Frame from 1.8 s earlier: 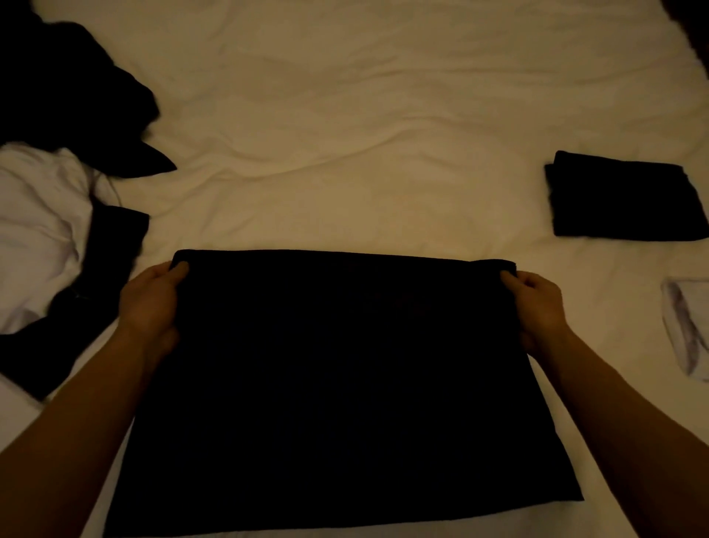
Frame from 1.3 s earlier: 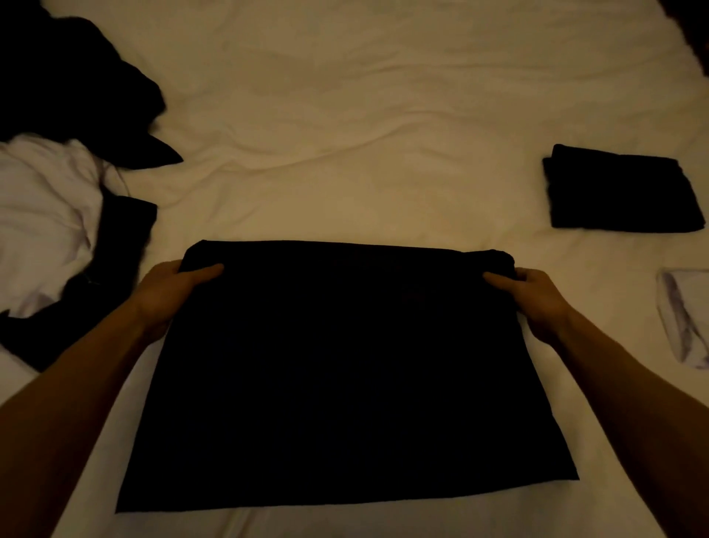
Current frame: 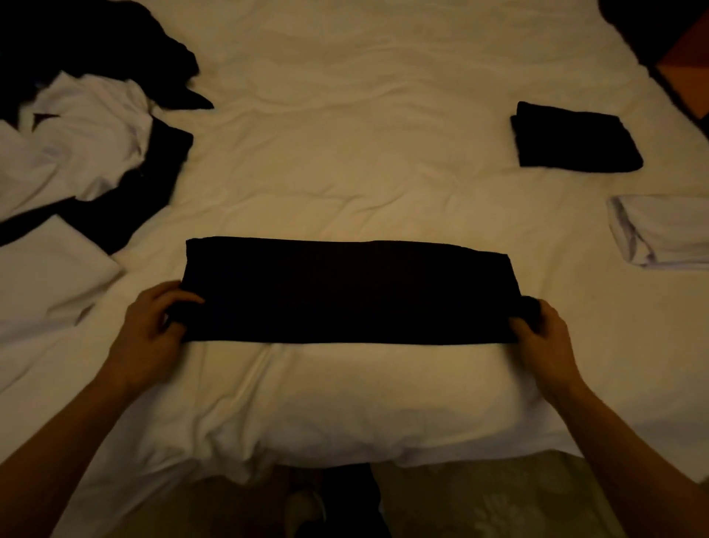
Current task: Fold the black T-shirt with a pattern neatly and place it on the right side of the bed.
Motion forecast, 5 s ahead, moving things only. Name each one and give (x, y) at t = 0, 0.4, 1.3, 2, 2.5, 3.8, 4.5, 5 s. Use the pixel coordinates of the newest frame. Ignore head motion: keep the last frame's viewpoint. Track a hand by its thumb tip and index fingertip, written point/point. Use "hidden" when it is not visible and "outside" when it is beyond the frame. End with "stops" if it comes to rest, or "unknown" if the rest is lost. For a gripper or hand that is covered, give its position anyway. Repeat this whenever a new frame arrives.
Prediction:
black T-shirt: (352, 293) (356, 289) (352, 294) (356, 296) (364, 301) (269, 288) (269, 288) (277, 298)
left hand: (183, 325)/(208, 302) (281, 273)/(283, 253) (217, 248)/(200, 252) (191, 245)/(177, 260) (357, 279)/(361, 261) (195, 231)/(221, 251) (194, 251)/(199, 241) (228, 275)/(222, 256)
right hand: (503, 303)/(502, 307) (473, 274)/(467, 256) (487, 255)/(495, 267) (502, 262)/(509, 282) (500, 268)/(494, 288) (217, 282)/(230, 271) (317, 258)/(326, 236) (316, 280)/(328, 266)

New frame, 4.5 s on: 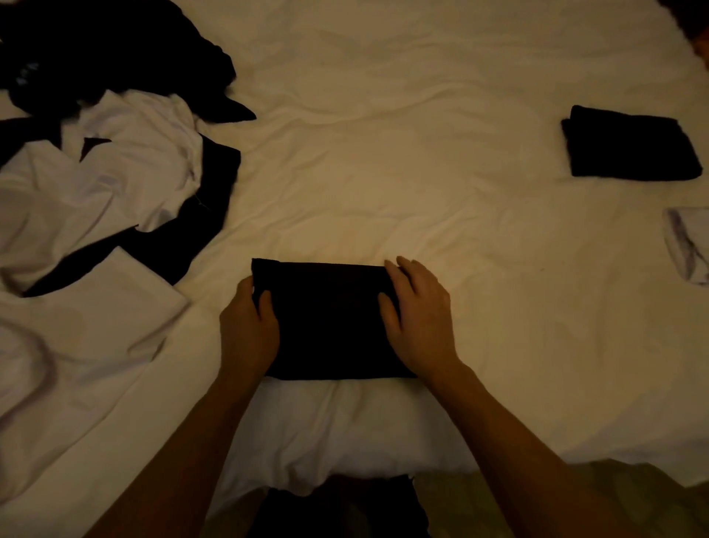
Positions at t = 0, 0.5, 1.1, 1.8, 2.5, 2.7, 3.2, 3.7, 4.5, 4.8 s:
black T-shirt: (338, 321) (339, 327) (337, 327) (355, 320) (588, 199) (644, 177) (626, 157) (601, 169) (605, 165) (617, 151)
left hand: (263, 286)/(264, 272) (293, 305)/(282, 283) (295, 291)/(275, 268) (316, 280)/(313, 266) (598, 118)/(593, 91) (665, 103)/(646, 83) (631, 104)/(614, 67) (606, 112)/(595, 87) (631, 119)/(600, 111) (599, 101)/(592, 109)
right hand: (386, 291)/(391, 265) (381, 310)/(385, 289) (374, 291)/(388, 274) (420, 300)/(430, 282) outside outside outside (688, 133)/(692, 123) (665, 127)/(659, 132) (636, 102)/(634, 109)

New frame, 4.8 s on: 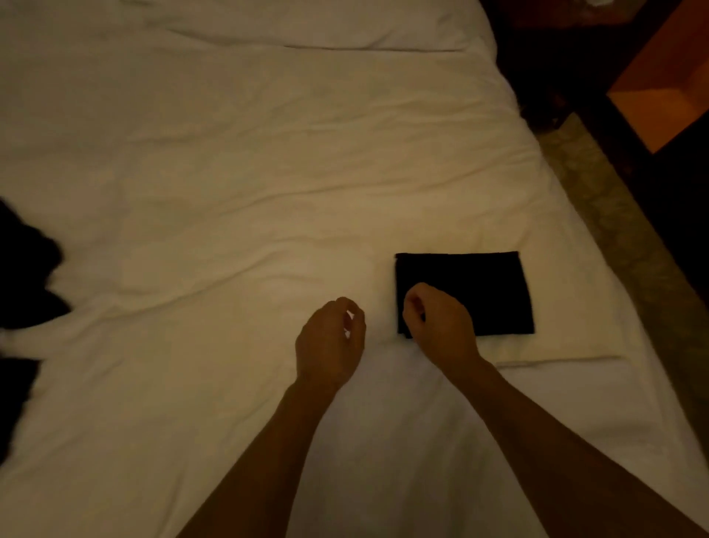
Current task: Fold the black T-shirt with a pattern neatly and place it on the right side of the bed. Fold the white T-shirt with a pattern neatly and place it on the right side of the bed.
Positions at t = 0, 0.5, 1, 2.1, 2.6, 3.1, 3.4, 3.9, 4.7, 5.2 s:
left hand: (358, 313)/(359, 316) outside outside outside unknown
right hand: (406, 302)/(407, 306) (93, 407)/(98, 413) outside outside unknown

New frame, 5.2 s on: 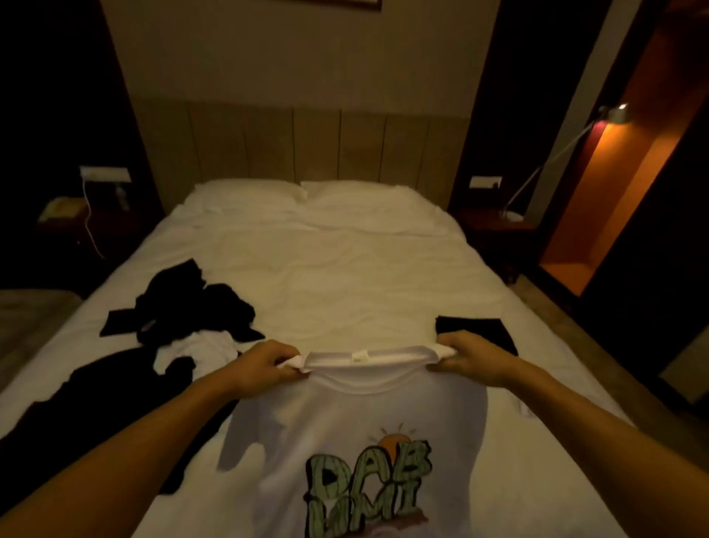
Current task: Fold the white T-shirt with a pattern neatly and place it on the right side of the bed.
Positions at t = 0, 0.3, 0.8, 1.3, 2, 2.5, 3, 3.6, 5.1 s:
white T-shirt with green cactus lettering: (366, 471) (366, 436) (365, 414) (360, 427) (352, 429) (339, 424) (333, 418) (335, 426) (383, 411)
left hand: (309, 372)/(297, 380) (311, 347)/(314, 357) (317, 328)/(313, 342) (321, 345)/(313, 358) (287, 367)/(285, 377) (272, 393)/(269, 387) (239, 371)/(235, 372) (238, 371)/(220, 365) (441, 371)/(444, 362)
right hand: (422, 368)/(436, 365) (412, 349)/(423, 354) (395, 337)/(405, 343) (381, 346)/(393, 352) (335, 354)/(339, 351) (280, 384)/(280, 382) (276, 362)/(279, 365) (278, 368)/(287, 359) (454, 388)/(457, 390)

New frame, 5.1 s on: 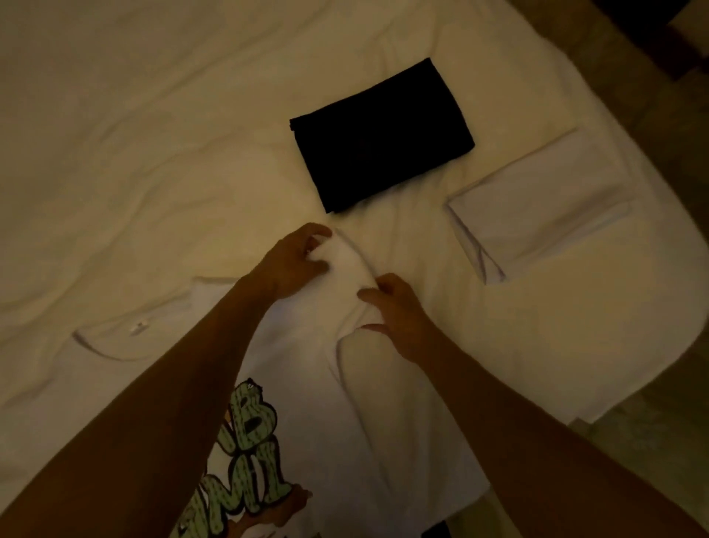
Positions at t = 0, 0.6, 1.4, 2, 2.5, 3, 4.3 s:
white T-shirt with green cactus lettering: (216, 460) (238, 461) (212, 479) (244, 433) (243, 462) (235, 489) outside
left hand: (326, 263)/(329, 235) (368, 240)/(374, 219) (334, 284)/(324, 274) (191, 524)/(190, 510) outside outside outside
right hand: (359, 290)/(365, 287) (392, 274)/(399, 276) (382, 297)/(394, 309) (340, 437)/(360, 427) (354, 497)/(378, 469) outside/(394, 533) outside

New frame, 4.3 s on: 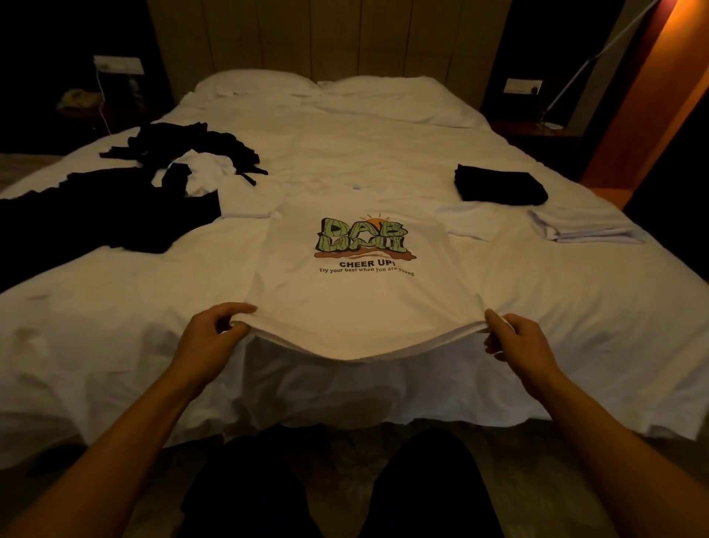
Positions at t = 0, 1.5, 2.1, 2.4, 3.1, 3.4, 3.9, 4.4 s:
white T-shirt with green cactus lettering: (363, 255) (365, 255) (365, 245) (365, 255) (365, 257) (365, 258) (365, 258) (359, 237)
left hand: (246, 323)/(255, 307) (240, 340)/(250, 332) (230, 340)/(245, 323) (231, 356)/(245, 354) (237, 359)/(235, 364) (250, 305)/(255, 311) (266, 205)/(270, 207) (233, 178)/(224, 191)
right hand: (488, 311)/(482, 332) (496, 329)/(496, 325) (511, 331)/(506, 321) (502, 360)/(493, 351) (496, 372)/(497, 372) (488, 313)/(488, 318) (391, 218)/(389, 224) (251, 203)/(255, 213)

